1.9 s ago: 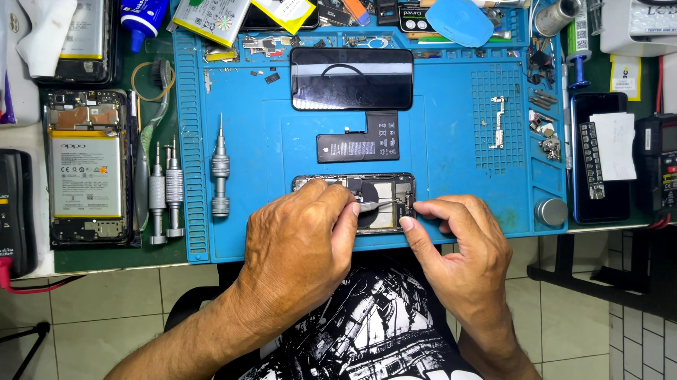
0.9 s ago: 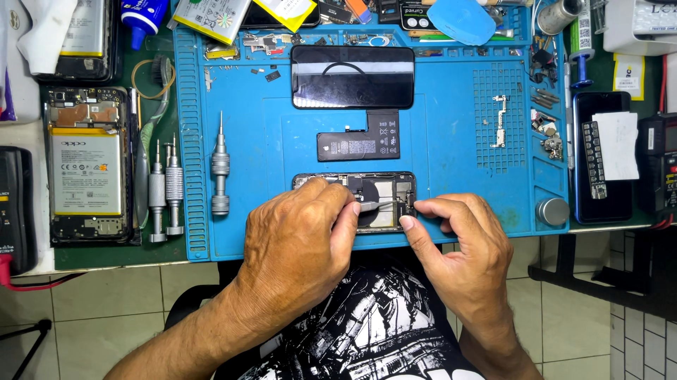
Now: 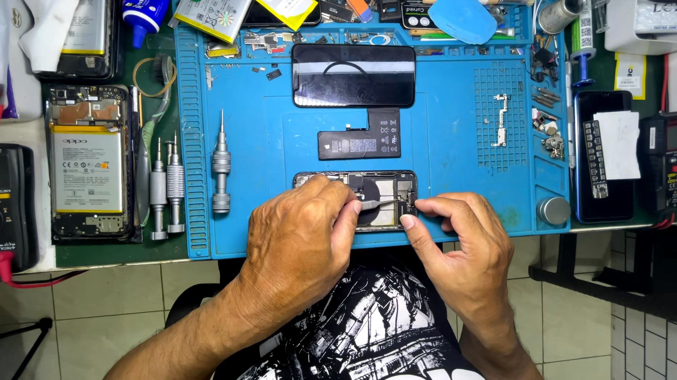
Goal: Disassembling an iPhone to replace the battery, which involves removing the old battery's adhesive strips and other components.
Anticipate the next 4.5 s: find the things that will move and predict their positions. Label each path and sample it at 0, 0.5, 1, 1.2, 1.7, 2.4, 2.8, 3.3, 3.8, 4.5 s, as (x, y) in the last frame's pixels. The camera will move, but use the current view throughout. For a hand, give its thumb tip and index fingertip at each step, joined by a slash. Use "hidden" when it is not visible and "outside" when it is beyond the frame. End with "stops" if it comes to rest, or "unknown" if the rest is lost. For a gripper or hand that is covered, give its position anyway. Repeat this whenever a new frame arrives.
metal tweezers: (366, 205) (366, 206) (362, 201) (353, 195) (351, 196) (367, 207) (365, 205) (365, 205) (364, 215) (369, 215)
left hand: (355, 203)/(345, 209) (352, 203)/(346, 211) (353, 201)/(348, 204) (344, 197)/(344, 195) (343, 201)/(341, 195) (363, 206)/(350, 216) (357, 204)/(347, 216) (338, 205)/(347, 209) (355, 213)/(343, 220) (359, 213)/(342, 232)
right hand: (407, 215)/(419, 205) (407, 216)/(418, 206) (410, 217)/(420, 204) (411, 217)/(411, 195) (415, 220)/(391, 197) (427, 229)/(408, 223) (430, 225)/(409, 219) (423, 224)/(401, 218) (430, 221)/(411, 218) (433, 220)/(411, 218)

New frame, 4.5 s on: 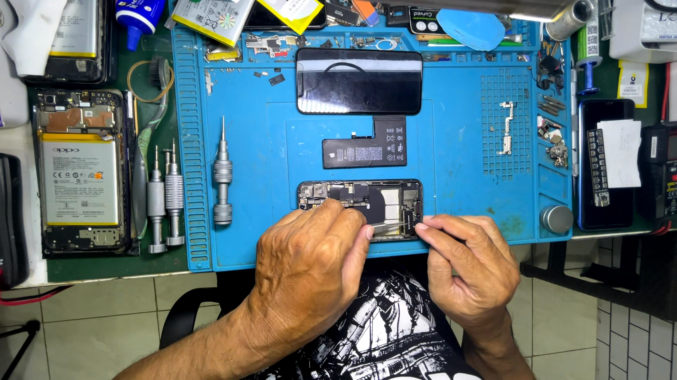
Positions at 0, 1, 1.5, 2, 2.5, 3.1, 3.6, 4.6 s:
left hand: (365, 225)/(349, 244) (365, 215)/(349, 236) (363, 219)/(345, 242) (369, 228)/(352, 238) (365, 222)/(345, 236) (365, 222)/(347, 230) (366, 225)/(347, 239) (376, 230)/(372, 226)
right hand: (440, 231)/(418, 229) (438, 231)/(417, 225) (402, 235)/(426, 223) (404, 236)/(423, 222) (406, 240)/(421, 221) (409, 238)/(424, 221) (415, 238)/(430, 215) (421, 244)/(443, 214)

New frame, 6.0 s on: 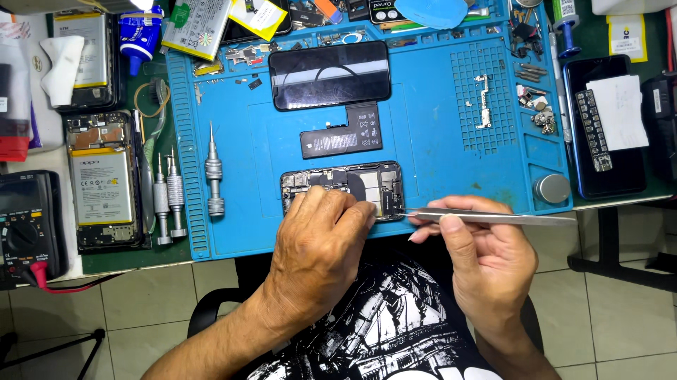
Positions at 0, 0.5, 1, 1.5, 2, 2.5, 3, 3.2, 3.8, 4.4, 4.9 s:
metal tweezers: (489, 217) (480, 215) (478, 211) (477, 209) (480, 211) (487, 218) (486, 221) (485, 221) (482, 222) (485, 217) (489, 209)
left hand: (369, 208)/(365, 211) (374, 209)/(370, 206) (376, 207)/(372, 204) (373, 210)/(375, 202) (386, 211)/(380, 199) (394, 208)/(389, 199) (393, 209)/(391, 198) (394, 211)/(392, 200) (394, 222)/(395, 203) (389, 218)/(389, 203) (373, 214)/(376, 204)
right hand: (445, 219)/(448, 205) (443, 210)/(437, 207) (446, 210)/(436, 210) (445, 209)/(437, 207) (445, 209)/(437, 203) (454, 214)/(449, 200) (453, 213)/(451, 199) (451, 214)/(451, 200) (450, 217)/(453, 201) (454, 210)/(456, 195) (466, 204)/(465, 189)

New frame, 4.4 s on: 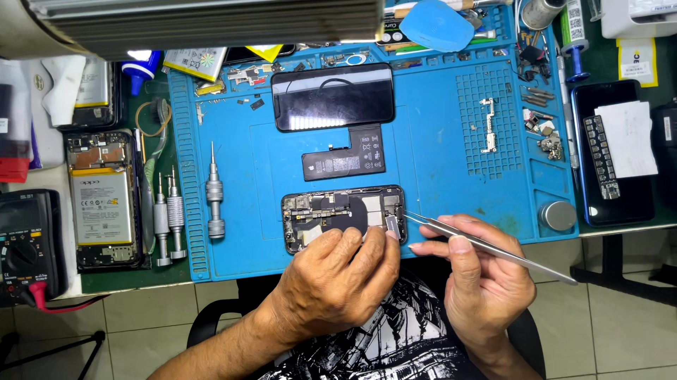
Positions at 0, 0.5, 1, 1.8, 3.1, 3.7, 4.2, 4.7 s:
metal tweezers: (490, 248) (494, 240) (383, 274) hidden (343, 198) (338, 197) (342, 196) (344, 196)
left hand: (392, 251)/(392, 234) (376, 248)/(379, 235) (367, 306)/(357, 289) (327, 194)/(307, 214) (328, 190)/(306, 207) (325, 190)/(303, 208) (329, 189)/(307, 207) (331, 188)/(308, 205)
right hand: (458, 240)/(460, 223) (470, 235)/(469, 217) (398, 266)/(373, 253) (382, 242)/(410, 183) (375, 247)/(401, 185) stops

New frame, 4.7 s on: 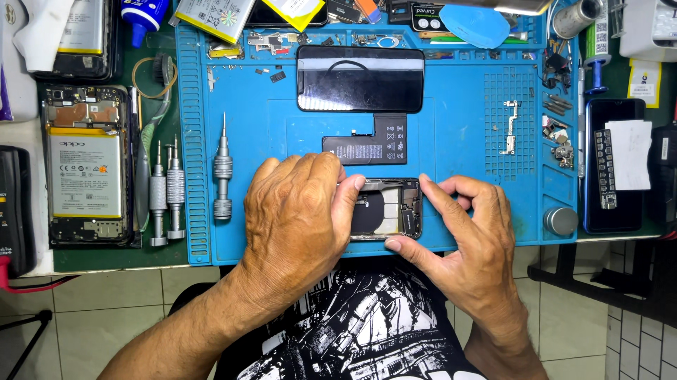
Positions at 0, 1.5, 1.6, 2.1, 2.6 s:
right hand: (389, 239)/(425, 179) (403, 236)/(423, 179) (404, 237)/(423, 178) (420, 209)/(421, 176) (416, 206)/(415, 176)

